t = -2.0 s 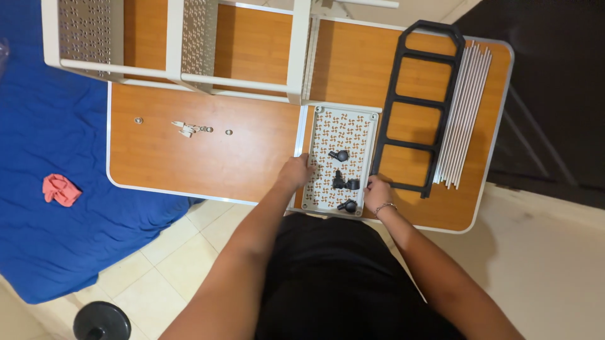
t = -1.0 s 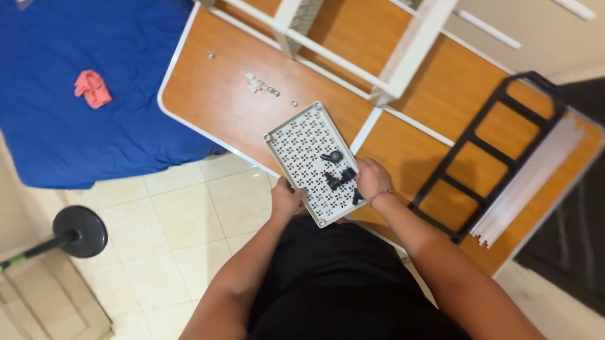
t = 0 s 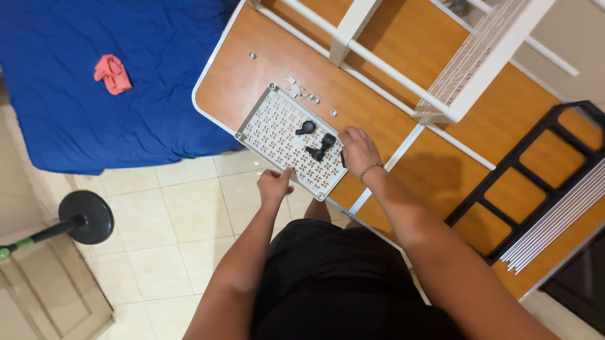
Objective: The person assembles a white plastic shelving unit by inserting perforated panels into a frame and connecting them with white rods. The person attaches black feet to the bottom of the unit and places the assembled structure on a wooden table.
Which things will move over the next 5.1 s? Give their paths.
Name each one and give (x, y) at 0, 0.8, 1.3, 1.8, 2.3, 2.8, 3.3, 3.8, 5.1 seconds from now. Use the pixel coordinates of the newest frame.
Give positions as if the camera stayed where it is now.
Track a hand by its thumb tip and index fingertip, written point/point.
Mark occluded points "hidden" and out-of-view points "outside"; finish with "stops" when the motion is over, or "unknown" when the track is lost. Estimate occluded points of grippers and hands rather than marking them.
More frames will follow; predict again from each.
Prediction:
white rod: hidden (313, 117) (311, 112) (357, 135) (464, 205) (496, 160) (484, 152) (479, 148) (474, 154)
black caster wheel: (306, 127) (299, 145) stops
black caster wheel: (343, 158) hidden hidden (366, 153) stops
left hand: (289, 169)/(281, 178) (286, 113)/(292, 104) (282, 103)/(288, 98) (313, 116)/(310, 100) (410, 170)/(412, 156) (417, 123)/(467, 86) (435, 113)/(479, 82) (435, 114)/(481, 79) (432, 125)/(474, 88)
right hand: (346, 148)/(339, 137) (344, 141)/(343, 142) (341, 142)/(344, 136) (413, 167)/(414, 157) (507, 249)/(512, 232) (527, 191)/(526, 182) (514, 181)/(513, 174) (510, 175)/(509, 168) (502, 180)/(502, 171)

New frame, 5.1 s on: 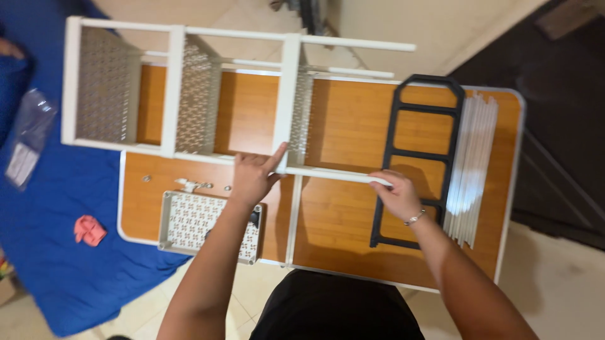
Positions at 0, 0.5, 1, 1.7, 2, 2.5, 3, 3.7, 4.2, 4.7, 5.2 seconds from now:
white plastic shelving unit: (191, 94) (191, 94) (191, 94) (182, 96) (187, 99) (181, 99) (180, 96) (180, 118) stops
white rod: (338, 176) (338, 177) (338, 179) (332, 171) (331, 174) (325, 175) (321, 170) (314, 185) stops
black caster wheel: (219, 235) (219, 235) (219, 235) (219, 235) (219, 235) (219, 235) (219, 235) (219, 235) (226, 246) (231, 238) (231, 237)
left hand: (284, 177)/(285, 143) (284, 176)/(286, 142) (284, 177)/(286, 143) (285, 171)/(273, 146) (282, 175)/(273, 151) (271, 173)/(265, 150) (266, 171)/(261, 146) (269, 241)/(259, 226) (241, 245)/(223, 232) (241, 237)/(235, 226) (242, 238)/(238, 227)
right hand: (372, 184)/(370, 176) (372, 184)/(370, 177) (371, 186)/(369, 179) (386, 181)/(385, 171) (383, 180)/(385, 175) (372, 178)/(375, 174) (367, 173)/(371, 168) (389, 239)/(391, 227) (396, 245)/(394, 236) (312, 235)/(308, 225) (265, 242)/(262, 230)

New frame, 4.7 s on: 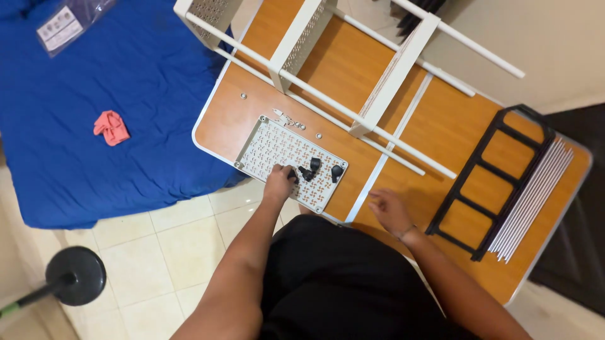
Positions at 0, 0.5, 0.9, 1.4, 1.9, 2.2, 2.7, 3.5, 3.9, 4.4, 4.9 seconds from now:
black caster wheel: (291, 175) (292, 175) (266, 129) (261, 97) (259, 107) stops
black caster wheel: (306, 174) (306, 174) (306, 174) (306, 174) (306, 174) (306, 174) (302, 172) (283, 153) (238, 121) (241, 116) (241, 116)
left hand: (293, 180)/(291, 168) (294, 182)/(293, 170) (268, 136)/(263, 124) (259, 102)/(263, 94) (258, 115)/(257, 100) (276, 148)/(276, 131) (309, 189)/(306, 165) (289, 161)/(281, 148) (244, 126)/(234, 116) (245, 131)/(234, 118) (242, 156)/(236, 145)
right hand: (370, 205)/(370, 194) (327, 192)/(326, 180) (326, 195)/(323, 186) (330, 200)/(327, 191) (329, 202)/(326, 191) (327, 202)/(324, 191) (327, 199)/(325, 191) (322, 190)/(325, 173) (319, 202)/(335, 161) (318, 189)/(333, 150) (313, 175)/(309, 159)

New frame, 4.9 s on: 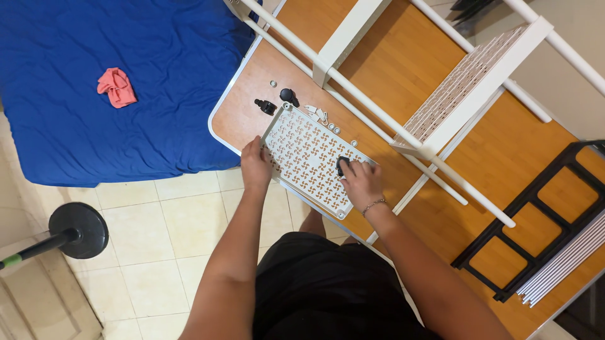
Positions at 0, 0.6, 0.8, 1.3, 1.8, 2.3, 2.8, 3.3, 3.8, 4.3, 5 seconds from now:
black caster wheel: (342, 165) (344, 166) (361, 154) (347, 120) (352, 120) stops
black caster wheel: (365, 182) (365, 182) (365, 182) (365, 182) (365, 182) (368, 176) (362, 176) (374, 141) (366, 138) (373, 133) (373, 133)
right hand: (342, 181)/(341, 164) (343, 177)/(344, 168) (360, 165)/(363, 155) (350, 128)/(353, 118) (355, 135)/(360, 126) (369, 181)/(378, 169) (358, 181)/(367, 169) (372, 145)/(375, 132) (366, 145)/(369, 126) (363, 184)/(377, 176) (358, 189)/(365, 187)

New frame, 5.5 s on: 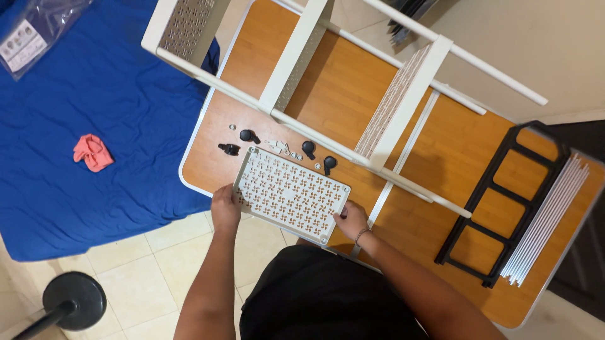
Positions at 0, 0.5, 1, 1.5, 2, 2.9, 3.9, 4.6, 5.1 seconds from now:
white perforated tray: (291, 195) (285, 198) (395, 219) (453, 244) (467, 270) (570, 273) (539, 262) (515, 246) (522, 258)
white plastic shelving unit: (297, 59) (297, 59) (297, 59) (297, 59) (297, 59) (315, 40) (320, 31) (351, 21) (374, 18)
white rod: (425, 193) (425, 193) (425, 193) (425, 193) (425, 193) (425, 193) (415, 182) (371, 202) (330, 195)
left hand: (232, 193)/(234, 185) (229, 195)/(223, 185) (312, 227)/(312, 199) (368, 230)/(371, 196) (366, 214)/(381, 183) (348, 117)/(326, 121) (326, 109)/(304, 100) (320, 96)/(302, 87) (317, 82)/(299, 57)
right hand: (334, 215)/(339, 210) (347, 210)/(357, 192) (474, 248)/(479, 217) (577, 318)/(577, 278) outside outside (531, 324)/(551, 321) (503, 308)/(524, 310) (504, 319)/(522, 318)

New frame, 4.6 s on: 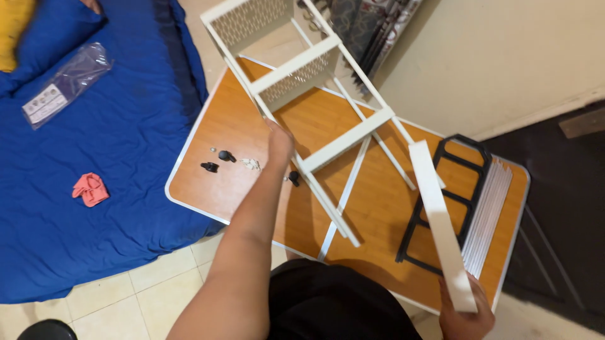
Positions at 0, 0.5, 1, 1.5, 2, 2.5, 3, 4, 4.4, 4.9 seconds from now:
white perforated tray: (442, 225) (449, 234) (436, 237) (417, 232) (399, 227) (411, 236) (424, 234) (432, 213) (427, 192) (426, 183)
white plastic shelving unit: (298, 74) (313, 70) (326, 76) (324, 77) (322, 79) (290, 65) (250, 72) (259, 84) (259, 84) (268, 90)
white rod: (333, 210) (297, 206) (282, 203) (282, 209) (284, 210) (305, 202) (323, 193) (377, 189) (377, 189) (366, 183)
left hand: (284, 129)/(270, 123) (280, 118)/(265, 102) (286, 115)/(273, 96) (285, 154)/(266, 137) (290, 139)/(285, 142) (280, 140)/(280, 146) (267, 146)/(270, 153) (282, 156)/(264, 147) (358, 188)/(353, 174) (364, 213)/(366, 205)
right hand: (443, 280)/(459, 277) (445, 289)/(458, 285) (439, 291)/(448, 284) (428, 290)/(434, 284) (414, 286)/(420, 276) (423, 290)/(429, 281) (427, 292)/(441, 283) (429, 271)/(432, 266) (420, 248)/(428, 244) (427, 249)/(424, 237)

